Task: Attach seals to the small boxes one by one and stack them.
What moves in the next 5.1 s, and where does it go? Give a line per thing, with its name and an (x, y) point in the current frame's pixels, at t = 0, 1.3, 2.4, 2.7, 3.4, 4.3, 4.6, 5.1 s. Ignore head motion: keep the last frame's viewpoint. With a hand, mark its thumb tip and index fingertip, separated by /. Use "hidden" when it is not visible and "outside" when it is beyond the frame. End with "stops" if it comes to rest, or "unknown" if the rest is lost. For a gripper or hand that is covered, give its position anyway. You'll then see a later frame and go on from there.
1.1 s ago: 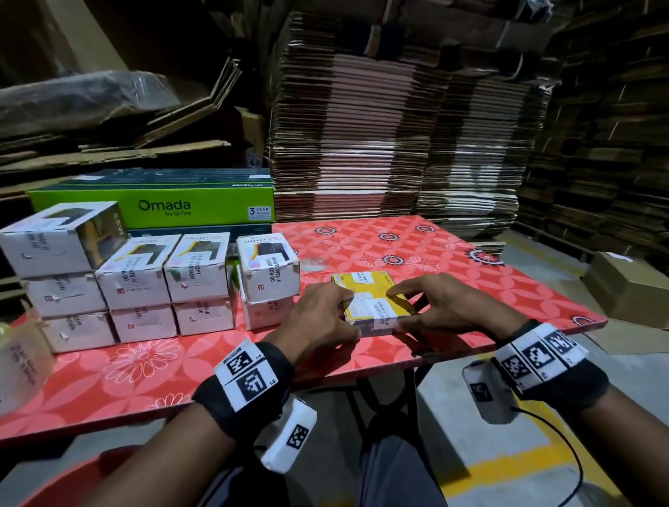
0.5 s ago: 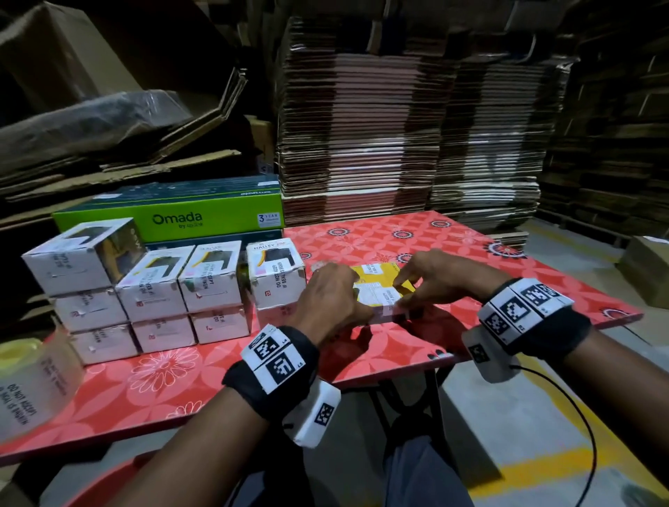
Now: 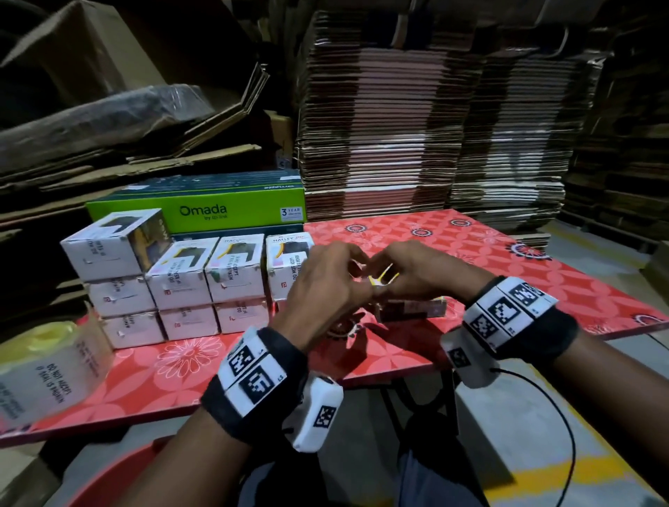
small yellow box with white seals: (402, 296) (402, 296) (404, 280) (379, 269) (348, 273) (346, 271) (346, 272) (354, 272)
left hand: (374, 282)/(366, 259) (289, 278)/(285, 251) (389, 309)/(389, 295) (384, 301)/(378, 287) (373, 328)/(359, 307) (373, 328)/(358, 309) (374, 329)/(357, 308) (375, 293)/(357, 273)
right hand: (369, 296)/(364, 274) (307, 291)/(309, 268) (417, 304)/(403, 282) (396, 290)/(382, 275) (369, 293)/(356, 276) (365, 292)/(352, 280) (366, 294)/(352, 279) (378, 288)/(363, 271)

